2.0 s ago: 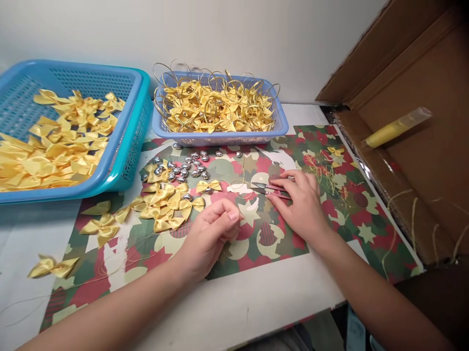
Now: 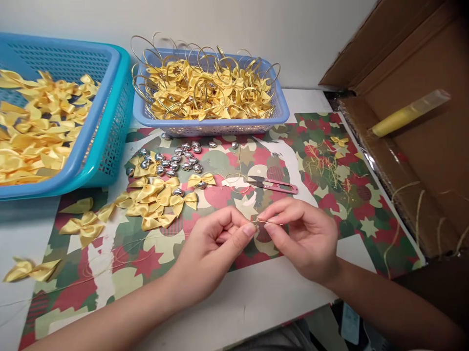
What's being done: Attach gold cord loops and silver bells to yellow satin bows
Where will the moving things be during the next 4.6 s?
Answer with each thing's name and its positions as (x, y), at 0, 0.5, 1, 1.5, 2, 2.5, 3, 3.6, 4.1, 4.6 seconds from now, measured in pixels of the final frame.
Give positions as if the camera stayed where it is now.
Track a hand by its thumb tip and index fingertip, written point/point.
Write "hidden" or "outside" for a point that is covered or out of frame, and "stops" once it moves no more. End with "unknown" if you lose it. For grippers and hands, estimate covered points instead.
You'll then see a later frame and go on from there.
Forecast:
right hand: (266, 226)/(271, 232) (264, 226)/(269, 232) (264, 227)/(268, 235) (265, 227)/(268, 237) (265, 228)/(267, 238) (264, 228)/(265, 238) (265, 229)/(266, 238) (267, 229)/(269, 239) stops

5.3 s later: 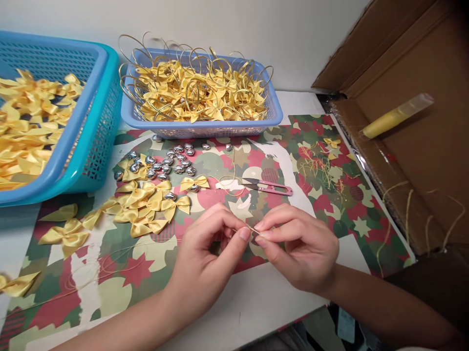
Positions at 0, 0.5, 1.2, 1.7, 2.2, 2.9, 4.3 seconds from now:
sewing needle: (255, 231) (256, 231) (257, 235) (258, 242) (254, 245) (252, 248) hidden
left hand: (247, 226)/(246, 244) (248, 225)/(252, 243) (251, 231)/(255, 245) (252, 234)/(255, 247) (253, 239)/(248, 255) (250, 241)/(245, 259) (247, 238)/(244, 255)
right hand: (262, 236)/(263, 248) (261, 237)/(264, 248) (262, 248)/(258, 258) (260, 250)/(258, 260) (258, 255)/(256, 263) (255, 251)/(255, 260) (257, 233)/(259, 248)

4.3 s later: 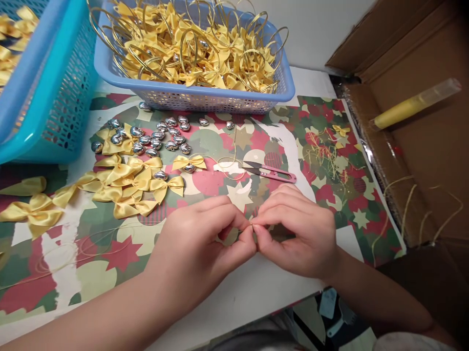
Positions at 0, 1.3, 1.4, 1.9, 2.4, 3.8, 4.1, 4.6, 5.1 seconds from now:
left hand: (247, 225)/(242, 242) (245, 225)/(242, 243) (246, 225)/(243, 243) (247, 224)/(241, 244) (243, 225)/(240, 243) (239, 225)/(235, 245) (244, 224)/(240, 243) (246, 221)/(232, 244) (258, 222)/(250, 242)
right hand: (258, 220)/(260, 236) (262, 224)/(259, 227) (260, 224)/(258, 227) (261, 220)/(263, 236) (265, 219)/(265, 232) (265, 220)/(268, 236) (263, 228)/(263, 234) (270, 218)/(268, 224) (264, 234)/(263, 240)

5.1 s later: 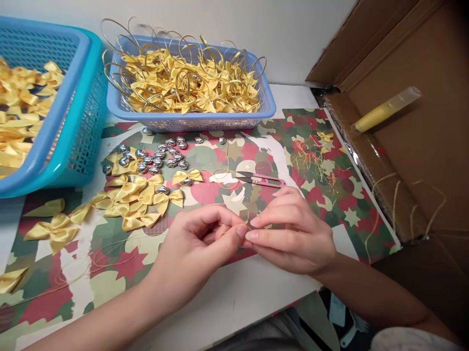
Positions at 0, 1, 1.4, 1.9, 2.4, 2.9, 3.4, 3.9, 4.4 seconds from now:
thin gold thread: (247, 227) (242, 229) (246, 227) (250, 217) (239, 217) (236, 218) (239, 215) (233, 222) (236, 218)
left hand: (247, 225)/(241, 244) (233, 219)/(251, 240) (243, 227)/(251, 240) (237, 225)/(240, 242) (230, 214)/(235, 229) (237, 216)/(243, 235) (235, 215)/(225, 238) (227, 217)/(225, 235) (229, 222)/(223, 239)
right hand: (251, 234)/(250, 240) (254, 233)/(256, 239) (256, 231)/(258, 237) (266, 211)/(270, 218) (251, 206)/(251, 196) (242, 214)/(236, 220) (251, 208)/(252, 216) (252, 201)/(248, 195) (245, 210)/(248, 220)

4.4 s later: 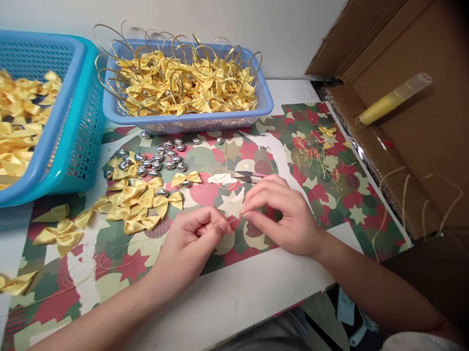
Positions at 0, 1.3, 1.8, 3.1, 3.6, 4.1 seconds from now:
thin gold thread: (234, 219) (220, 214) (212, 213) (232, 218) (235, 220) (239, 228)
left hand: (228, 223)/(222, 240) (226, 209)/(207, 229) (221, 211)/(204, 230) (223, 210)/(217, 236) (230, 217)/(229, 241) (243, 217)/(233, 237)
right hand: (244, 211)/(246, 221) (225, 234)/(225, 223) (221, 236)/(225, 241) (235, 221)/(236, 223) (234, 229)/(237, 224) (241, 227)/(240, 232)

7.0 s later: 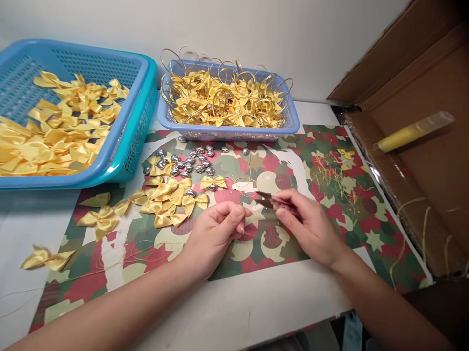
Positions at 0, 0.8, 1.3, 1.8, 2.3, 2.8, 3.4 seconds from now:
pink thread snips: (276, 203) (282, 190) stops
thin gold thread: (249, 208) (254, 226) (263, 222) (246, 214) (268, 228) (266, 225) (265, 229)
left hand: (250, 205)/(240, 228) (254, 215)/(248, 235) (260, 216)/(255, 231) (226, 184)/(229, 203) (268, 227)/(261, 252) (267, 216)/(258, 242) (275, 222)/(254, 247)
right hand: (276, 206)/(272, 206) (255, 223)/(253, 228) (271, 225)/(277, 232) (276, 221)/(283, 230) (271, 227)/(275, 235) (271, 225)/(279, 231) (266, 231)/(274, 240)

